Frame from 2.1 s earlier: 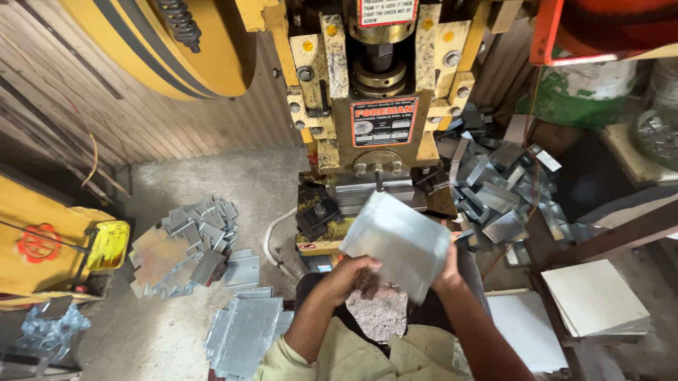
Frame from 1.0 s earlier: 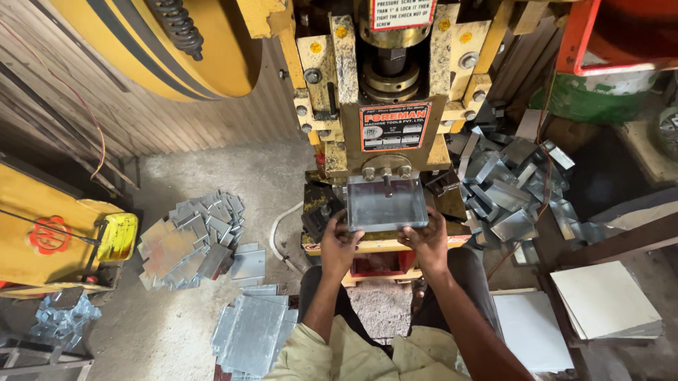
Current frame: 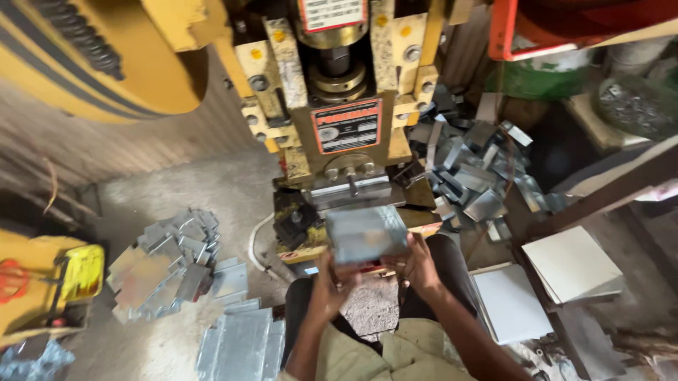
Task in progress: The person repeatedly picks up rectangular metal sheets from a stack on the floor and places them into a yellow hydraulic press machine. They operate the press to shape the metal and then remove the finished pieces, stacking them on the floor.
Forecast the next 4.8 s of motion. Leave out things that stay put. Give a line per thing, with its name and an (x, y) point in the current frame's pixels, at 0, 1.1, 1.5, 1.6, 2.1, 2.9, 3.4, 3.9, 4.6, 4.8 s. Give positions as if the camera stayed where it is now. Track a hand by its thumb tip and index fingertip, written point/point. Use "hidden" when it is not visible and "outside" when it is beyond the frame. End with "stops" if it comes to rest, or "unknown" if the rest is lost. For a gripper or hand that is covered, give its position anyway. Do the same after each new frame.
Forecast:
galvanized metal sheet: (242, 345) (242, 345) (242, 345) (242, 345) (243, 358) (223, 361) (302, 273) (370, 221) (369, 203) (367, 198)
left hand: (361, 280)/(332, 241) (305, 345)/(290, 319) (288, 350)/(284, 336) (287, 352)/(283, 339) outside outside (273, 315)/(263, 312) (336, 253)/(336, 247) (312, 233)/(334, 230) (309, 231)/(332, 222)
right hand: (414, 238)/(407, 235) (362, 257)/(344, 272) (308, 261)/(304, 276) (306, 261)/(303, 274) (327, 258)/(320, 272) (339, 280)/(332, 290) (364, 297)/(352, 282) (412, 237)/(411, 223) (427, 201)/(408, 199) (420, 186)/(404, 189)

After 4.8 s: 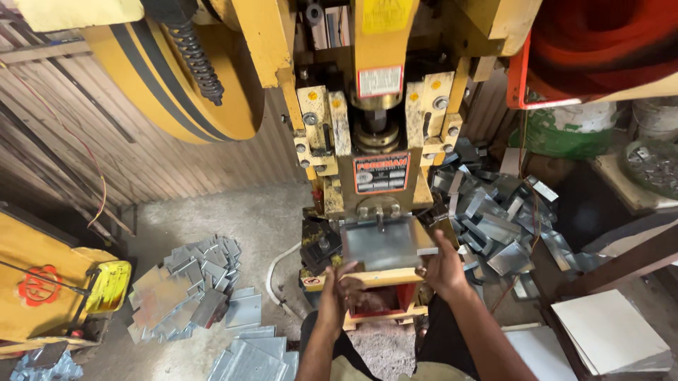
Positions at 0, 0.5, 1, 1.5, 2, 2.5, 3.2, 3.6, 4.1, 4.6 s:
galvanized metal sheet: (383, 243) (385, 268) (379, 268) (374, 247) (379, 265) (383, 244) (379, 266) (377, 271) (377, 270) (377, 259)
left hand: (327, 269)/(349, 264) (383, 299)/(387, 288) (352, 302)/(352, 298) (339, 271)/(345, 271) (332, 284)/(352, 294) (324, 284)/(356, 285) (360, 301)/(357, 294) (358, 303)/(352, 289) (377, 336)/(382, 330) (382, 269)/(392, 287)
right hand: (435, 237)/(420, 239) (425, 329)/(405, 326) (427, 291)/(426, 275) (423, 265)/(416, 258) (429, 278)/(417, 276) (438, 257)/(420, 261) (398, 296)/(385, 305) (394, 299)/(389, 304) (395, 297)/(389, 306) (429, 284)/(407, 292)

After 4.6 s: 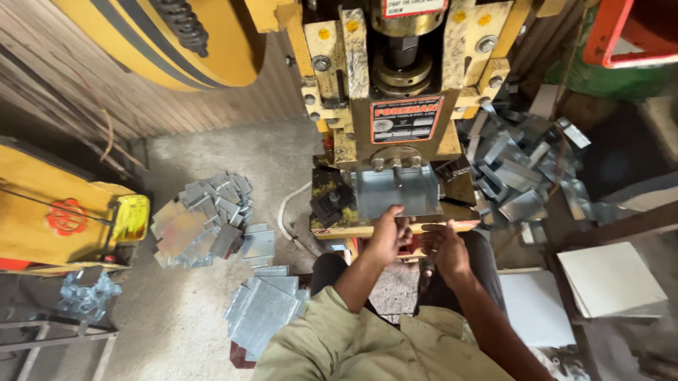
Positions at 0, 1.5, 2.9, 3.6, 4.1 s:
galvanized metal sheet: (396, 193) (398, 191) (400, 197) (418, 231) (515, 96)
left hand: (402, 205)/(410, 223) (371, 222)/(358, 201) (369, 221)/(354, 202) (395, 287)/(380, 245) (302, 274)/(290, 264)
right hand: (450, 220)/(426, 227) (420, 218)/(436, 186) (419, 219)/(438, 190) (471, 233)/(463, 224) (540, 187)/(513, 198)

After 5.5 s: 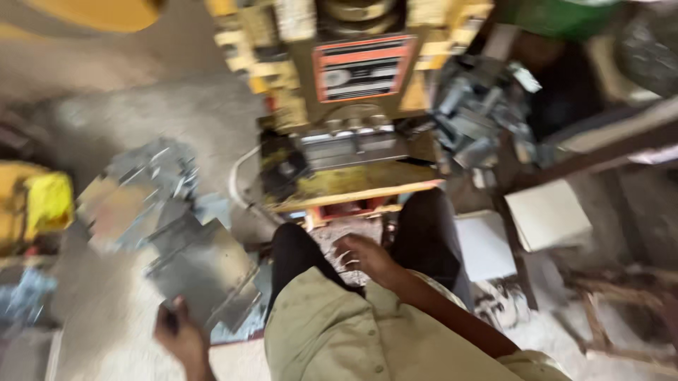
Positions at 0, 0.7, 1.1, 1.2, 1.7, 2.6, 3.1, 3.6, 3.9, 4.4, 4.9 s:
galvanized metal sheet: (201, 271) (363, 198) (363, 179) (362, 175) (364, 178) (374, 179) (359, 170) (362, 168) (363, 158) (395, 170) (379, 167)
left hand: (183, 302)/(187, 301) (328, 231)/(329, 223) (328, 208)/(330, 196) (324, 203)/(327, 193) (301, 196)/(330, 197) (348, 202)/(345, 190) (324, 205)/(316, 190) (313, 195)/(330, 200) (301, 196)/(328, 194) (348, 206)/(361, 195) (356, 213)/(352, 198)
right hand: (349, 242)/(340, 246) (408, 220)/(399, 209) (416, 193)/(414, 176) (414, 194)/(413, 176) (432, 179)/(415, 187) (434, 205)/(432, 193) (415, 193)/(401, 187) (427, 177)/(402, 178) (429, 171)/(403, 175) (423, 182)/(419, 168) (397, 199)/(399, 199)

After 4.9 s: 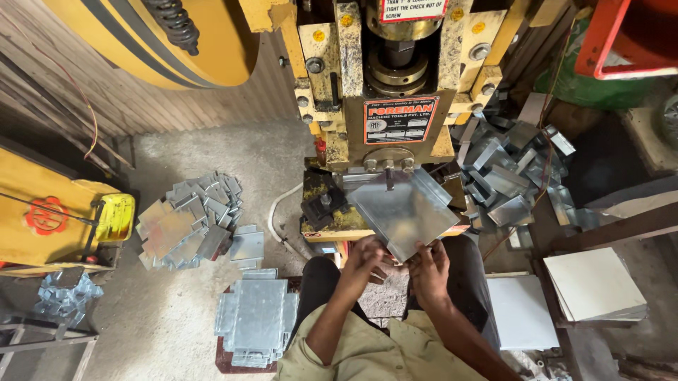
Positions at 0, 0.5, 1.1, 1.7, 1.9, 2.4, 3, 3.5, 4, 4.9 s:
galvanized metal sheet: (403, 212) (387, 212) (379, 206) (384, 208) (384, 196) (410, 241) (383, 192) (382, 187) (374, 183) (384, 252)
left hand: (378, 252)/(375, 239) (368, 246)/(362, 237) (356, 240)/(350, 229) (391, 276)/(393, 272) (390, 239)/(390, 234) (388, 251)/(396, 257) (361, 223)/(345, 200) (357, 213)/(341, 191) (348, 212)/(321, 187) (352, 261)/(343, 247)
right hand: (418, 243)/(420, 243) (399, 250)/(390, 253) (389, 239)/(384, 241) (395, 241)/(395, 242) (403, 245)/(402, 252) (459, 216)/(432, 214) (403, 223)/(423, 194) (401, 211)/(419, 186) (396, 208)/(416, 181) (418, 270)/(418, 246)

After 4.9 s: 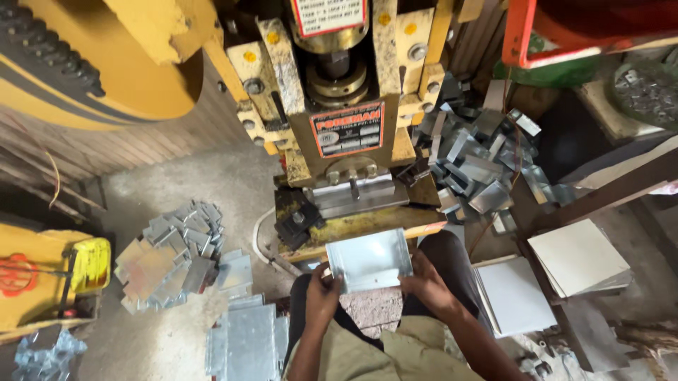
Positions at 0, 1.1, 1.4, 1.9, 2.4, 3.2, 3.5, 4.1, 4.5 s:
galvanized metal sheet: (369, 261) (405, 279) (413, 267) (410, 261) (466, 121) hidden hidden hidden hidden
galvanized metal sheet: (248, 342) (248, 342) (248, 342) (248, 342) (248, 342) (248, 342) (248, 342) (247, 344) (227, 311)
left hand: (339, 275)/(329, 262) (357, 271)/(359, 260) (390, 292)/(379, 269) (382, 292)/(374, 270) (337, 289)/(335, 276) (283, 346)/(276, 322) (287, 347)/(282, 323) (248, 375)/(249, 379) (226, 335)/(227, 339)
right hand: (404, 275)/(402, 250) (435, 305)/(437, 295) (428, 302)/(428, 290) (425, 299)/(424, 290) (484, 193)/(481, 195) (400, 265)/(400, 257) (373, 285)/(372, 279) (364, 293)/(361, 284) (367, 294)/(363, 290)

